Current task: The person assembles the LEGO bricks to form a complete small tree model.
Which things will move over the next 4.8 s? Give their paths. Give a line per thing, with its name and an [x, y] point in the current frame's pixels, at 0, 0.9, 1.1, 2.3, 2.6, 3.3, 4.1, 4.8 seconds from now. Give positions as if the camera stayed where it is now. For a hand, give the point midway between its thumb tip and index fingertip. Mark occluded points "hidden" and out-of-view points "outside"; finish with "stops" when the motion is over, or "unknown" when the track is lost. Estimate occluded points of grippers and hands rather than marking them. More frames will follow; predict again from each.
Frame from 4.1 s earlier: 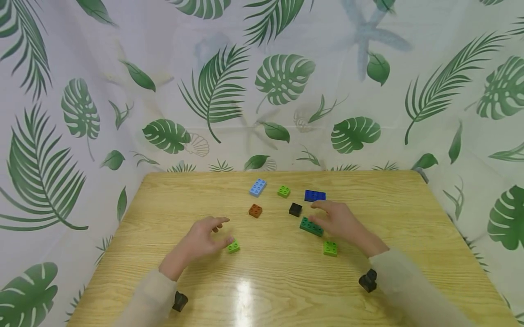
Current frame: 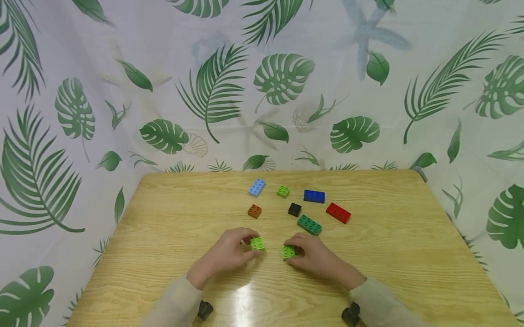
lime green square brick: [257, 243] [283, 244] [283, 245] [288, 247] stops
left hand: [268, 238] [292, 239] [293, 240] [296, 243] [296, 244] [296, 245] [288, 214] [287, 189]

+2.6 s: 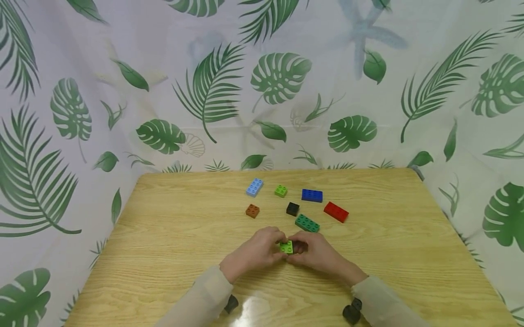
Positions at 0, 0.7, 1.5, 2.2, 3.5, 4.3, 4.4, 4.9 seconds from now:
lime green square brick: [281, 191] [281, 191] [281, 191] [281, 191] [279, 194] [282, 199] [282, 203] [284, 225]
left hand: [294, 243] [294, 244] [286, 213] [285, 188] [287, 191] [290, 196] [289, 199] [290, 220]

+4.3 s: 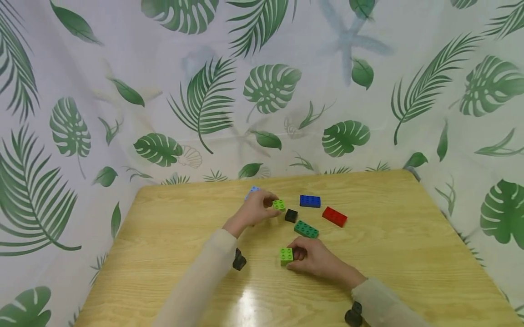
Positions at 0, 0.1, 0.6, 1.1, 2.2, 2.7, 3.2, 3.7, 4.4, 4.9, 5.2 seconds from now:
lime green square brick: [278, 205] [279, 209] [281, 230] [282, 247] [285, 251] stops
left hand: [287, 202] [287, 205] [288, 226] [290, 242] [293, 247] [292, 247] [292, 247] [291, 234] [261, 193] stops

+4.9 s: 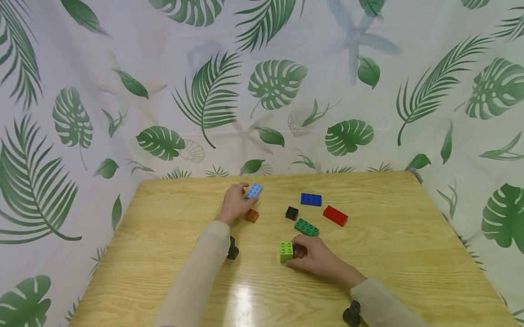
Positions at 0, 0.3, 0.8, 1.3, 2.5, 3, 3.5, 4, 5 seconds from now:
light blue long brick: [254, 192] [253, 191] [257, 190] [258, 195] [270, 234] [272, 242] stops
left hand: [262, 188] [263, 190] [264, 191] [263, 196] [273, 231] [276, 238] [277, 240] [277, 240] [287, 239]
right hand: [293, 250] [293, 251] [293, 251] [293, 250] [293, 250] [293, 250] [292, 249] [287, 240] [288, 240]

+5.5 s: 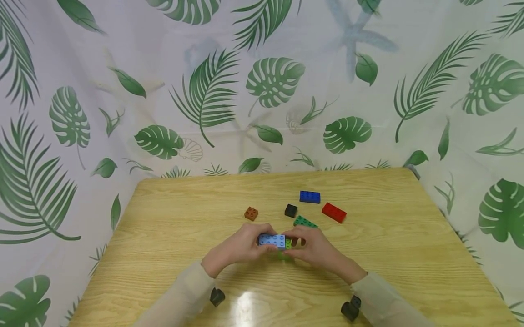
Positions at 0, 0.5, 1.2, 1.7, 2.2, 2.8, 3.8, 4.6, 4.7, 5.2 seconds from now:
dark green long brick: [305, 223] [305, 223] [306, 224] [306, 225] [305, 228] [301, 236] [298, 242] stops
right hand: [289, 239] [289, 238] [306, 220] [309, 220] [309, 223] [304, 231] [300, 235] stops

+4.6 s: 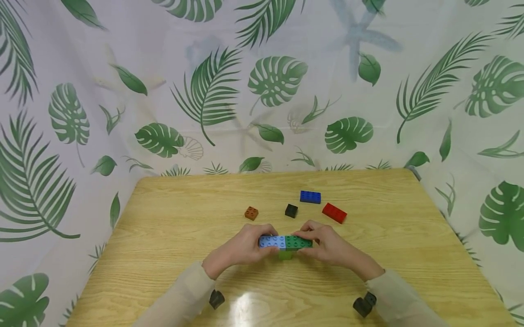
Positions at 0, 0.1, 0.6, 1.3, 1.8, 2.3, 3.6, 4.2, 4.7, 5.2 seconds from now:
dark blue long brick: [310, 196] [310, 196] [310, 196] [310, 196] [310, 196] [310, 196] [307, 196] [304, 197] [289, 202] [279, 212]
left hand: [286, 239] [286, 238] [286, 237] [291, 195] [302, 189] [305, 187] [308, 194] [303, 195] [289, 201] [280, 210]

